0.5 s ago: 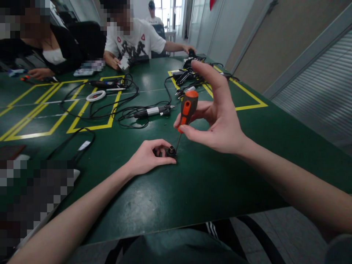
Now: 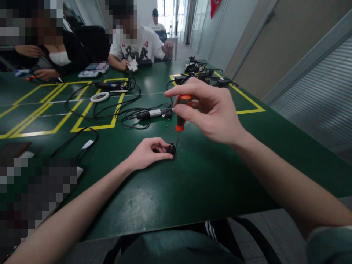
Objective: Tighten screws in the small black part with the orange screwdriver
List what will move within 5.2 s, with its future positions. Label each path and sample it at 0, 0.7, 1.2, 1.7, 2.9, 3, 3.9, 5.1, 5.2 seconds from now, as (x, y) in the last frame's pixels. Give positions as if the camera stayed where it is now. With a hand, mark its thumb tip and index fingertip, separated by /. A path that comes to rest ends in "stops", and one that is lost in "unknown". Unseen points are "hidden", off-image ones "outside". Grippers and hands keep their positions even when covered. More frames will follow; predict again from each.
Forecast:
orange and black screwdriver: (181, 117) (181, 120) (181, 121) (184, 114) (193, 109) (192, 109) (189, 108) (194, 112) (192, 112)
left hand: (174, 158)/(169, 152) (173, 160)/(171, 148) (175, 158)/(178, 153) (173, 159)/(174, 149) (173, 155)/(175, 147) (172, 151)/(176, 144) (175, 159)/(176, 152) (172, 155)/(174, 148) (171, 153)/(173, 148)
right hand: (170, 109)/(166, 98) (176, 104)/(169, 100) (177, 105)/(171, 97) (190, 97)/(187, 106) (202, 77)/(189, 106) (194, 82)/(189, 106) (193, 86)/(188, 108) (194, 76)/(188, 121) (203, 70)/(188, 112)

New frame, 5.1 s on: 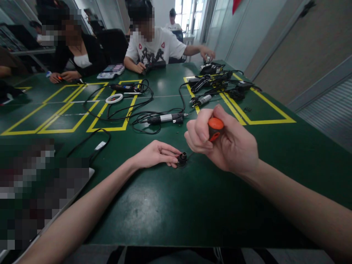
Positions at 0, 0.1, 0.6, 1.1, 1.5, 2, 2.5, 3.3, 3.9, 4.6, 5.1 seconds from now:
orange and black screwdriver: (213, 132) (211, 131) (210, 130) (209, 133) (204, 133) (203, 130) (205, 131) (209, 131) (212, 133) (205, 131) (207, 129)
left hand: (181, 165)/(183, 156) (180, 163)/(183, 156) (185, 174)/(183, 157) (184, 169)/(181, 156) (183, 165)/(183, 155) (184, 167)/(182, 156) (183, 166)/(183, 153) (184, 166)/(184, 156) (183, 166)/(184, 154) (180, 166)/(181, 153) (181, 158)/(182, 154)
right hand: (217, 93)/(205, 139) (230, 87)/(206, 129) (222, 90)/(199, 135) (217, 90)/(201, 136) (212, 101)/(194, 130) (212, 95)/(193, 130) (217, 98)/(195, 136) (211, 99)/(203, 134) (231, 93)/(204, 132) (218, 99)/(195, 137) (222, 95)/(197, 138)

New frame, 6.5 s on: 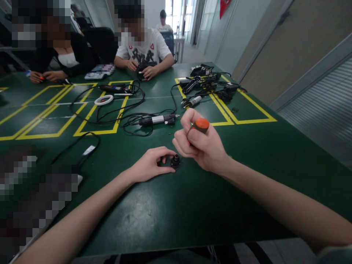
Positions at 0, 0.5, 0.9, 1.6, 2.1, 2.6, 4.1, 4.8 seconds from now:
orange and black screwdriver: (200, 128) (193, 128) (194, 129) (193, 133) (187, 133) (200, 131) (199, 130) (190, 132)
left hand: (177, 172)/(177, 159) (169, 159)/(173, 153) (172, 163)/(174, 155) stops
right hand: (191, 124)/(188, 133) (176, 142)/(186, 140) (171, 143)/(181, 144) (175, 147)/(183, 136) (179, 147)/(185, 137) (182, 145)/(183, 139) (186, 144)/(183, 134) (184, 145)/(176, 144)

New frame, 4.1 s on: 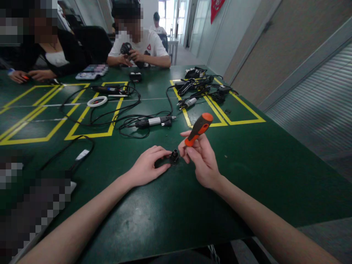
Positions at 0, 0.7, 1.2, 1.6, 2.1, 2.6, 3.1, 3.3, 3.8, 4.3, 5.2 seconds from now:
orange and black screwdriver: (196, 132) (188, 134) (183, 140) (194, 137) (193, 142) (196, 137) (193, 138) (194, 134) (194, 133) (193, 133) (189, 132)
right hand: (185, 146)/(181, 136) (183, 147)/(174, 146) (179, 154)/(177, 144) (180, 152)/(181, 145) (178, 154)/(184, 147) (182, 152)/(186, 140) (179, 153)/(191, 143) (178, 149)/(189, 144) (180, 149)/(181, 137) (178, 151)/(188, 137) (178, 149)/(178, 147)

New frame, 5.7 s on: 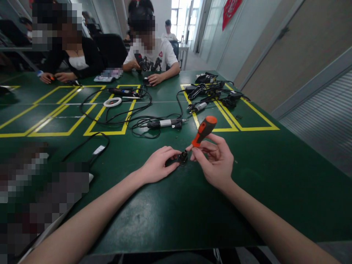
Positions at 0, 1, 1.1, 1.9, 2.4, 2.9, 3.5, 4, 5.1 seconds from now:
orange and black screwdriver: (202, 133) (203, 132) (204, 133) (202, 135) (204, 134) (203, 133) (211, 136) (212, 139) (203, 133)
right hand: (191, 150)/(199, 137) (193, 149)/(198, 136) (191, 150)/(198, 136) (190, 150)/(194, 135) (190, 150)/(196, 134) (190, 150)/(196, 137) (193, 150)/(189, 140) (190, 148)/(198, 148) (192, 150)/(193, 137)

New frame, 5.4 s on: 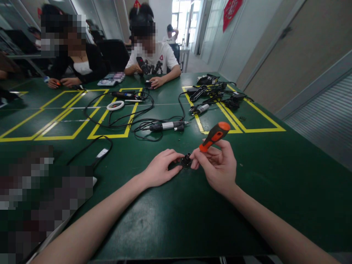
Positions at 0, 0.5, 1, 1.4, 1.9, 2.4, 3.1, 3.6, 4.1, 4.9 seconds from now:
right hand: (194, 153)/(203, 143) (195, 153)/(195, 141) (198, 152)/(200, 138) (195, 153)/(201, 144) (196, 151)/(197, 139) (195, 154)/(203, 142) (195, 153)/(193, 149) (195, 154)/(200, 139) (195, 157)/(199, 143) (197, 152)/(198, 142)

